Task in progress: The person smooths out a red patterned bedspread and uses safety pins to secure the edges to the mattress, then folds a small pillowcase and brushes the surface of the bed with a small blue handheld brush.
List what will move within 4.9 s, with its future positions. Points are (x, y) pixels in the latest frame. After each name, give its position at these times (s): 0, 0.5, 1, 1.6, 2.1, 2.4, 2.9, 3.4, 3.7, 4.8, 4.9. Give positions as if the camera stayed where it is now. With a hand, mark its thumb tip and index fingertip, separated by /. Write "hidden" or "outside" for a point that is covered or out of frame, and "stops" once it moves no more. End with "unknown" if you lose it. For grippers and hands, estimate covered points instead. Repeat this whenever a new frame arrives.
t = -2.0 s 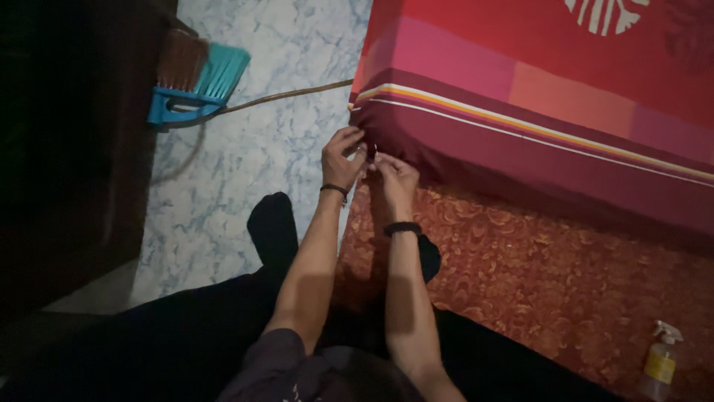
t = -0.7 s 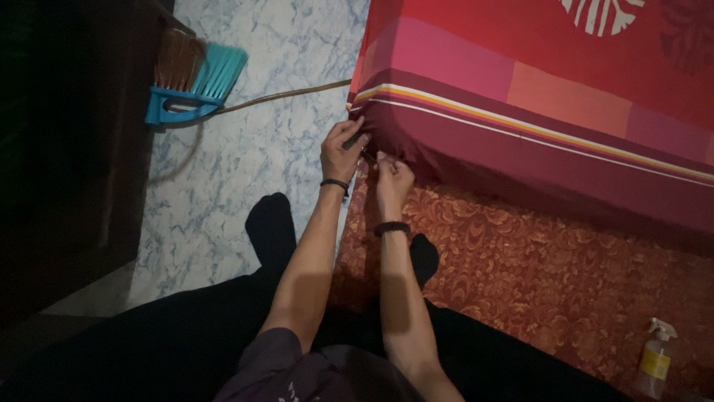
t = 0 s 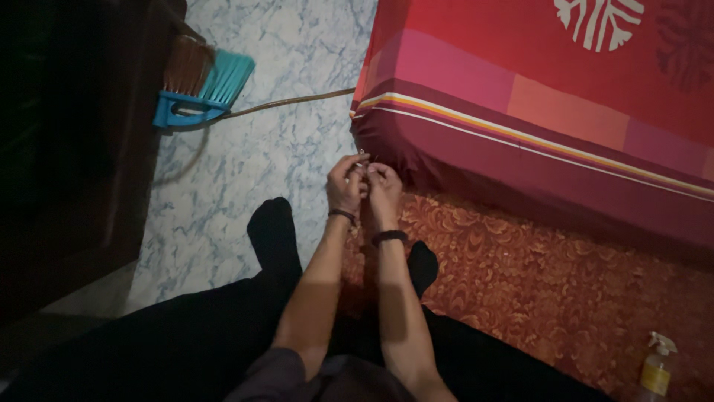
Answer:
metal safety pin: (363, 161) (361, 156) (358, 146) (356, 124) (368, 121) (369, 126) (359, 120) stops
left hand: (358, 167)/(363, 156) (362, 163)/(366, 158) (347, 151)/(352, 145) (344, 117)/(350, 121) (358, 116)/(364, 113) (359, 123)/(366, 117) (353, 112)/(357, 105) (357, 100)/(353, 93) (354, 95)/(352, 89) (346, 106)/(346, 102) (346, 110)/(346, 106)
right hand: (372, 167)/(369, 166) (365, 165)/(363, 162) (354, 151)/(351, 146) (384, 172)/(381, 173) stops

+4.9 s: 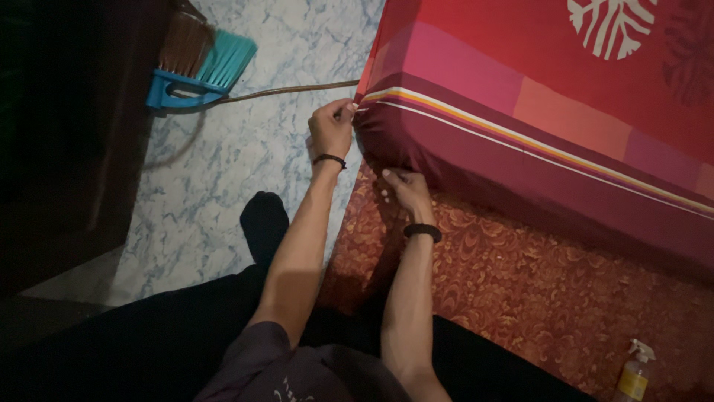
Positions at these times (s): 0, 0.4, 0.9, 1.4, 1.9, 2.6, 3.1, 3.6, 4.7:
left hand: (350, 102)/(350, 99) (350, 101)/(349, 97) (358, 103)/(357, 97) (363, 107)/(364, 100) (362, 109)/(358, 106) (364, 111)/(365, 106) (361, 112)/(360, 108) stops

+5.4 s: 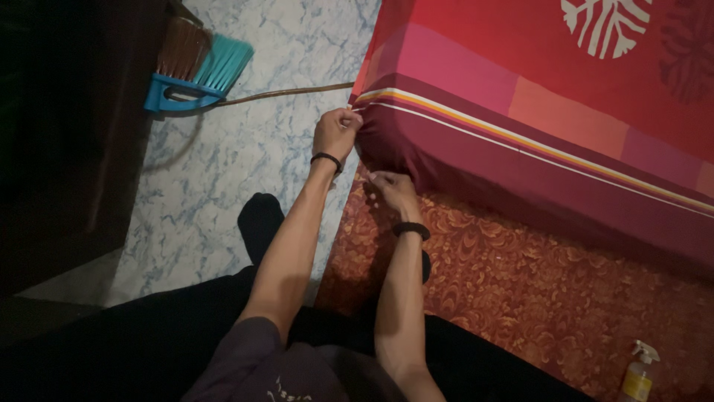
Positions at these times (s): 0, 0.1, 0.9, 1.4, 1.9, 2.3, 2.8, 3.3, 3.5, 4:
metal safety pin: (350, 123) (349, 126) (352, 131) (352, 130) (353, 131) (348, 134) (356, 142) (356, 136) hidden hidden
left hand: (358, 119)/(358, 120) (359, 121)/(358, 122) (363, 126)/(361, 125) (361, 129)/(362, 127) (361, 129)/(363, 127) (356, 137)/(362, 129) stops
right hand: (372, 174)/(370, 176) (373, 174)/(370, 176) (375, 153)/(383, 158) (378, 145)/(399, 141) (380, 139)/(388, 139) (376, 144)/(393, 139) (375, 157)/(372, 159) (377, 151)/(378, 158) (378, 150)/(391, 154) (378, 147)/(387, 157)

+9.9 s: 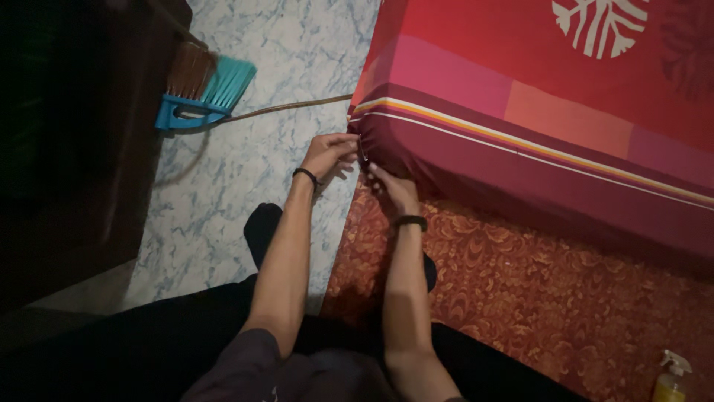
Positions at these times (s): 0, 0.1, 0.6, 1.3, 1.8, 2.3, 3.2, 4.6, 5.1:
red patterned bedspread: (534, 111) (535, 111) (536, 111) (535, 111) (537, 111) (581, 109) (606, 140) (605, 95) (600, 56)
left hand: (352, 145)/(356, 137) (348, 136)/(353, 131) (359, 133)/(357, 124) (353, 130)/(351, 126) (351, 120)/(350, 112) (352, 117)/(356, 112) (376, 109)/(362, 94) (389, 31)/(401, 35) (374, 34)/(372, 41)
right hand: (372, 168)/(370, 172) (373, 175)/(371, 179) (370, 163)/(365, 165) (363, 152)/(358, 152) (361, 162)/(354, 167) (430, 182)/(413, 184) (424, 178)/(408, 160) (517, 103)/(497, 102) (438, 47)/(442, 43)

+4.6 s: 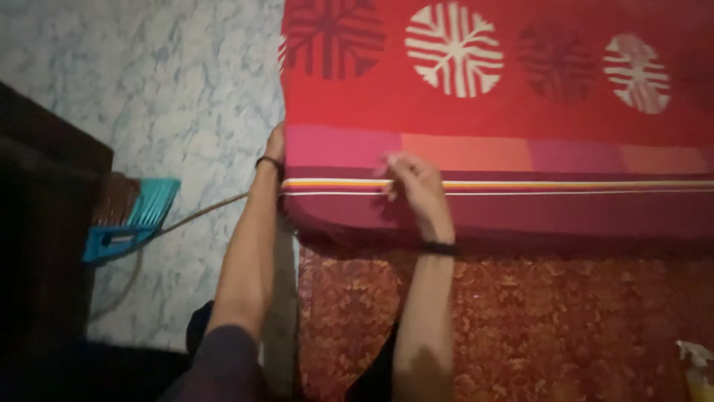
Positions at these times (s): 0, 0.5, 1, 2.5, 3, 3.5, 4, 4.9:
red patterned bedspread: (491, 123) (479, 94) (446, 59) (456, 24) (481, 12) (509, 22) (515, 45) (501, 88)
left hand: (294, 120)/(308, 120) (289, 123)/(291, 129) (262, 132)/(257, 131) (287, 69)/(290, 62) (310, 37)/(303, 51) (300, 29)/(299, 50) (312, 27)/outside (392, 245)/(426, 240)
right hand: (393, 156)/(380, 159) (323, 126)/(327, 122) (281, 69)/(304, 33) (285, 70)/(298, 39) (285, 65)/(306, 37) (303, 76)/(310, 45) (404, 128)/(440, 121) (471, 215)/(498, 226)

